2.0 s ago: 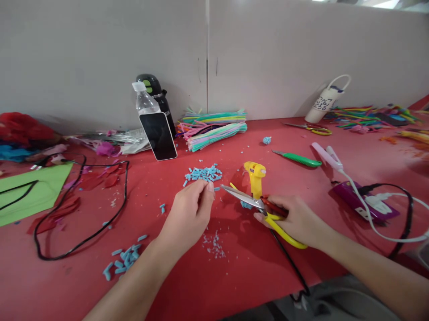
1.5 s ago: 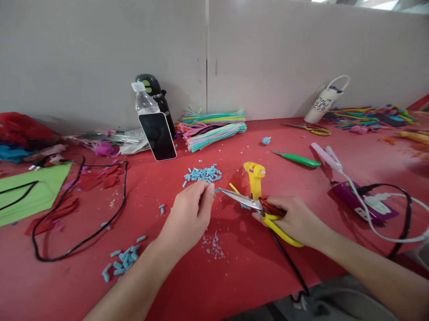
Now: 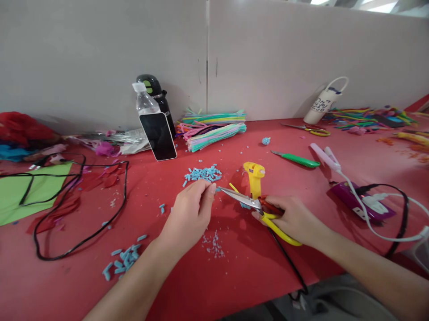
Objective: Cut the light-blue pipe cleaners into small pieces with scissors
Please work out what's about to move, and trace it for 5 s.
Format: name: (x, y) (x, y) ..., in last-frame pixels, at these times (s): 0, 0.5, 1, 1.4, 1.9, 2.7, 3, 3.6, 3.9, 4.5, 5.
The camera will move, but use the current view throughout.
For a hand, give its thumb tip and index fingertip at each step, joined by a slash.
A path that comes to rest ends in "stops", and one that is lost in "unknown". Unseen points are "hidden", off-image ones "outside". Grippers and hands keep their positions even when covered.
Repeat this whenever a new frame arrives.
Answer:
left hand: (214, 189)/(209, 203) (213, 189)/(210, 203) (214, 188)/(208, 204) (212, 187)/(204, 206) (211, 186)/(206, 206) (213, 187)/(209, 203) (151, 221)/(148, 226) (166, 199)/(167, 202) (196, 182)/(198, 180) (200, 180)/(202, 180) (198, 176)/(195, 185)

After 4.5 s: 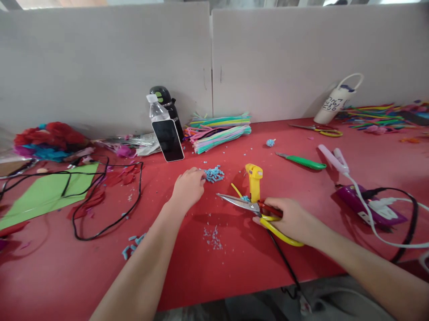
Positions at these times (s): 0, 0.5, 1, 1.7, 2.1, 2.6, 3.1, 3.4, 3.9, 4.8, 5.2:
light-blue pipe cleaner piece: hidden (198, 173) (215, 186) (219, 188) stops
left hand: (203, 179)/(205, 180) (200, 176)/(198, 184) (213, 186)/(209, 200) (214, 190)/(212, 200) (213, 190)/(212, 198) stops

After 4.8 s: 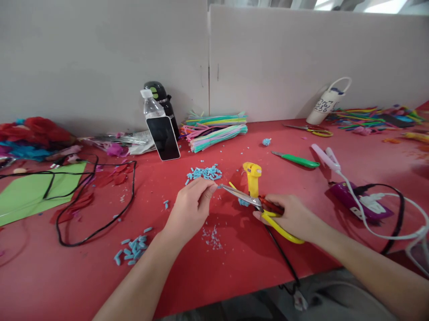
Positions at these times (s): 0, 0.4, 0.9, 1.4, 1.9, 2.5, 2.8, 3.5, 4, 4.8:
left hand: (212, 189)/(214, 194) (213, 188)/(213, 195) (214, 187)/(212, 195) (215, 187)/(209, 200) stops

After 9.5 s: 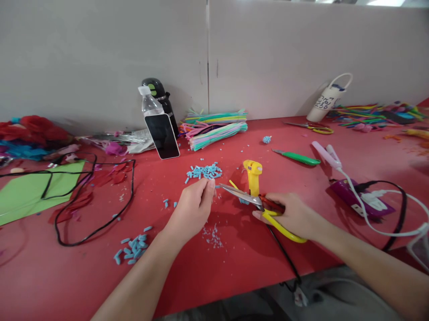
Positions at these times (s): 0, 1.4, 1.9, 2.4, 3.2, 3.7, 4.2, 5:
light-blue pipe cleaner piece: (217, 186) (218, 185) (219, 183) (211, 181) (218, 186) (216, 185) (151, 223) (151, 223)
left hand: (214, 184)/(210, 199) (214, 185)/(211, 199) (215, 185)/(211, 198) (213, 183)/(207, 200) (215, 185)/(209, 200) (215, 185)/(208, 199) (172, 191)/(157, 204) (207, 178)/(210, 175)

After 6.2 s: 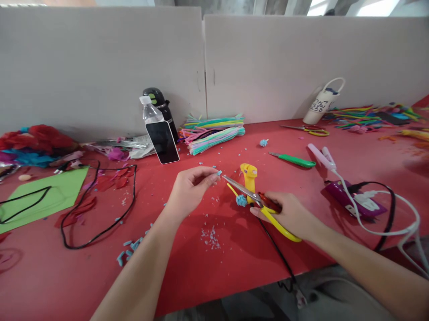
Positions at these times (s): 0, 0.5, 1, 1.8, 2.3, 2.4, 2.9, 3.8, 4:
yellow-handled scissors: (261, 205) (262, 204) (260, 204) (259, 201) (261, 199) (261, 198) (259, 196) (259, 203) (258, 204)
light-blue pipe cleaner piece: (219, 173) (217, 174) (221, 173) (223, 172) (228, 168) (230, 168) (230, 165) (214, 172) (215, 173)
left hand: (218, 177)/(219, 176) (214, 175)/(213, 185) (218, 173)/(219, 183) (221, 173)/(220, 185) (228, 170)/(226, 180) (228, 169)/(228, 180) (229, 166)/(228, 176) (212, 173)/(209, 187) (213, 174)/(210, 187)
right hand: (255, 212)/(271, 214) (257, 210)/(269, 212) (254, 210)/(270, 212) (253, 208)/(262, 211) (259, 203)/(270, 208) (261, 203)/(270, 208) (259, 201)/(269, 210) (255, 212)/(272, 211) (254, 213)/(273, 212)

